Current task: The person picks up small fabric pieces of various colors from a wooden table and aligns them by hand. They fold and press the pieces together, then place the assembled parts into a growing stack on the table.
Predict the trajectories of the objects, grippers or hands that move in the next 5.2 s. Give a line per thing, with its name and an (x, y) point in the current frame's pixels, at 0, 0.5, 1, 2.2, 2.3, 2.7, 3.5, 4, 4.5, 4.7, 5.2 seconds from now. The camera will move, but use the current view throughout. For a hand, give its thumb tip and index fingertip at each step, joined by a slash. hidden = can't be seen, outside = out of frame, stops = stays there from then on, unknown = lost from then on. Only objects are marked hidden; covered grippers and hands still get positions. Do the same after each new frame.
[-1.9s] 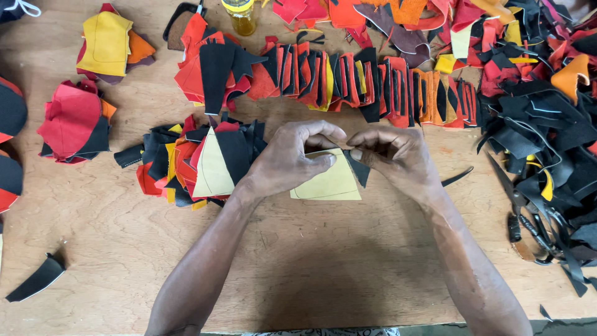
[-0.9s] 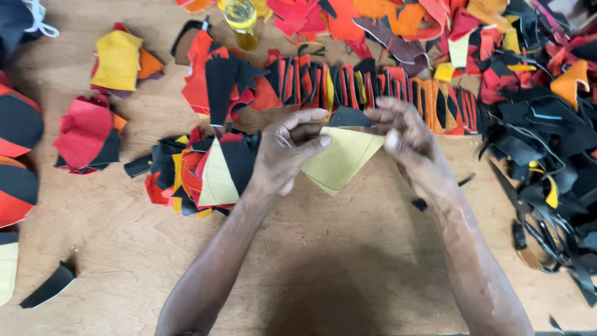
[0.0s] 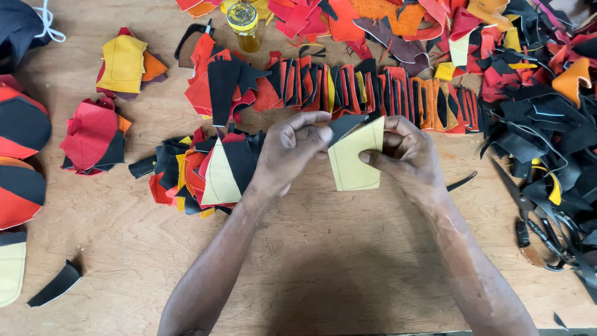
pale yellow fabric piece with black corner patch: (354, 154) (362, 154) (362, 155) (365, 158) (365, 158) (365, 158) (365, 162) (364, 161) (363, 163) (364, 166) (364, 172)
left hand: (327, 131)/(330, 116) (335, 158)/(335, 124) (337, 159)/(336, 127) (342, 147)/(346, 124) (342, 147)/(345, 123) (345, 146)/(346, 122) (346, 143)/(350, 140) (345, 141)/(350, 135) (343, 142)/(349, 135) (344, 145)/(347, 137) (344, 145)/(345, 138)
right hand: (363, 155)/(369, 129) (354, 161)/(359, 135) (353, 161)/(357, 142) (358, 156)/(359, 147) (358, 155)/(360, 147) (358, 154)/(360, 145) (356, 154)/(361, 152) (355, 151)/(361, 148) (353, 152)/(360, 147) (353, 149)/(361, 147) (355, 146)/(365, 148)

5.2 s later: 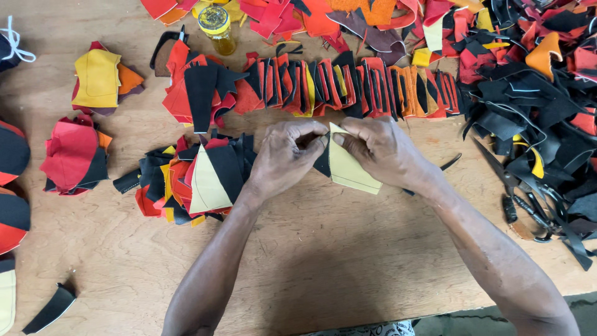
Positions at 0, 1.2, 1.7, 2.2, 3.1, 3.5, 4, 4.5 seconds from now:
pale yellow fabric piece with black corner patch: (347, 164) (353, 162) (349, 174) (364, 162) (365, 171) (367, 175) (340, 216) (336, 215)
thin black fabric strip: (447, 164) (447, 164) (447, 164) (447, 164) (447, 164) (447, 164) (411, 186) hidden
left hand: (325, 139)/(326, 132) (338, 141)/(340, 132) (333, 147)/(333, 145) (338, 157)/(343, 150) (342, 156)/(348, 144) (352, 150)/(358, 143) (341, 200)/(338, 186) (333, 242)/(337, 219)
right hand: (336, 138)/(346, 140) (346, 150)/(344, 149) (343, 157)/(358, 159) (353, 165)/(349, 152) (350, 159)/(350, 153) (360, 172)/(355, 164) (411, 194)/(414, 181) (338, 194)/(341, 189)

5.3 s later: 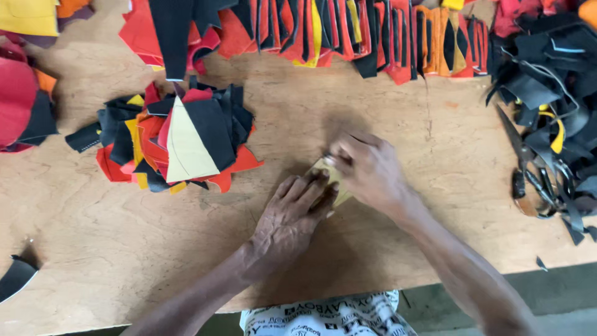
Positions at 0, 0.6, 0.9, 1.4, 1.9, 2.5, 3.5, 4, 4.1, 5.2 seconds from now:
pale yellow fabric piece with black corner patch: (330, 181) (330, 180) (339, 176) (333, 176) (337, 171) (337, 180) (338, 156) (339, 148) (346, 142) (337, 125)
left hand: (328, 216)/(335, 191) (323, 215)/(332, 190) (304, 205)/(333, 182) (320, 201)/(337, 184) (320, 200)/(338, 183) (317, 204)/(341, 185) (334, 145)/(332, 132) (331, 130)/(337, 118) (331, 140)/(345, 116) (337, 109)/(340, 93)
right hand: (333, 160)/(341, 156) (337, 159)/(340, 157) (375, 199)/(378, 192) (349, 194)/(353, 190) (362, 200)/(353, 199) (355, 182)/(356, 178) (373, 170)/(373, 146) (367, 159)/(363, 140) (372, 151)/(367, 131) (367, 151)/(369, 127)

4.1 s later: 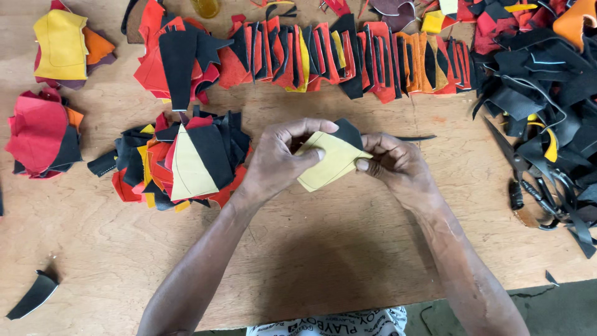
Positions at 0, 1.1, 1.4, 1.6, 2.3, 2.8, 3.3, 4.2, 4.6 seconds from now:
pale yellow fabric piece with black corner patch: (333, 156) (323, 139) (323, 136) (326, 116) (326, 109) (334, 161) (291, 81) (182, 42) (158, 29)
left hand: (319, 154)/(330, 132) (321, 126)/(325, 112) (315, 123)/(321, 106) (317, 134)/(323, 113) (323, 132)/(328, 117) (320, 163)/(331, 136) (105, 33)/(75, 5) (188, 85)/(153, 34) (212, 88)/(181, 31)
right hand: (358, 164)/(353, 145) (353, 163)/(353, 141) (361, 145)/(360, 131) (365, 139)/(367, 125) (366, 120)/(364, 101) (354, 155)/(360, 133) (302, 108)/(298, 80) (217, 63)/(208, 24) (261, 76)/(251, 34)

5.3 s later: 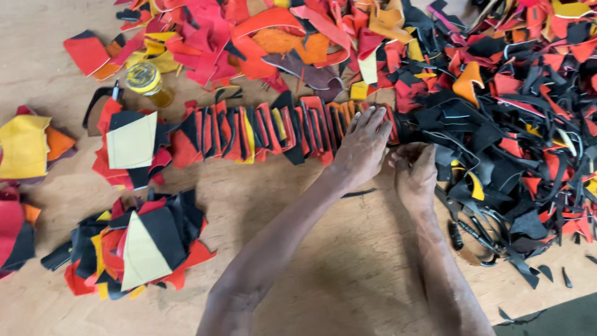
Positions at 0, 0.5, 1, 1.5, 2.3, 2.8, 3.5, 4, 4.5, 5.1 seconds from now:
red fabric piece: hidden (390, 131) (388, 137) (390, 146) (299, 220) (289, 229) (293, 230) (294, 230) (296, 226) (286, 220)
black four-sided fabric piece: hidden (398, 127) (396, 132) (405, 140) (316, 210) (305, 210) (306, 211) (307, 211) (308, 205) (297, 207)
small black triangular scrap: hidden hidden hidden hidden (384, 128) (384, 128) (383, 130) (381, 169) (375, 122) (375, 122)
left hand: (385, 149)/(390, 122) (389, 152)/(390, 123) (384, 155)/(389, 126) (374, 147)/(381, 126) (304, 188)/(312, 182) (286, 200)/(297, 193) (287, 213)/(295, 194) (288, 214)/(296, 194) (291, 208)/(296, 189) (283, 200)/(289, 187)
right hand: (399, 155)/(407, 149) (404, 143)/(412, 131) (394, 151)/(400, 134) (406, 157)/(414, 141) (319, 225)/(306, 187) (388, 156)/(404, 124) (389, 137)/(397, 121) (388, 170)/(383, 164) (313, 210)/(308, 164) (298, 219)/(282, 185)

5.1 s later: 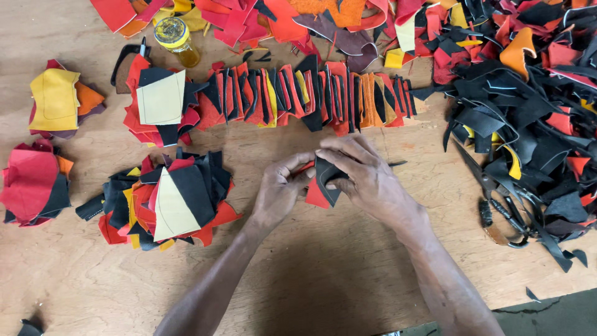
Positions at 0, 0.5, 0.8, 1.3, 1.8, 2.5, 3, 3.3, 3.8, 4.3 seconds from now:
red fabric piece: (315, 190) (297, 156) (308, 156) (304, 153) (302, 151) (302, 152) (300, 151) (293, 149) (302, 152) (301, 154)
black four-sided fabric piece: (329, 177) (379, 158) (358, 156) (349, 153) (344, 154) (343, 155) (340, 157) (329, 156) (340, 160) (340, 162)
left hand: (315, 169)/(321, 157) (286, 156)/(285, 140) (303, 160)/(298, 140) (310, 148)/(308, 124) (307, 147)/(304, 122) (306, 146)/(304, 123) (306, 145)/(304, 124) (302, 143)/(299, 121) (309, 149)/(306, 121) (312, 154)/(306, 123)
right hand: (331, 189)/(319, 152) (368, 157)/(371, 140) (353, 158)/(358, 136) (343, 147)/(346, 127) (339, 149)/(341, 131) (337, 150)/(339, 130) (335, 151)/(335, 133) (338, 157)/(330, 132) (333, 157)/(328, 132) (330, 153)/(330, 138)

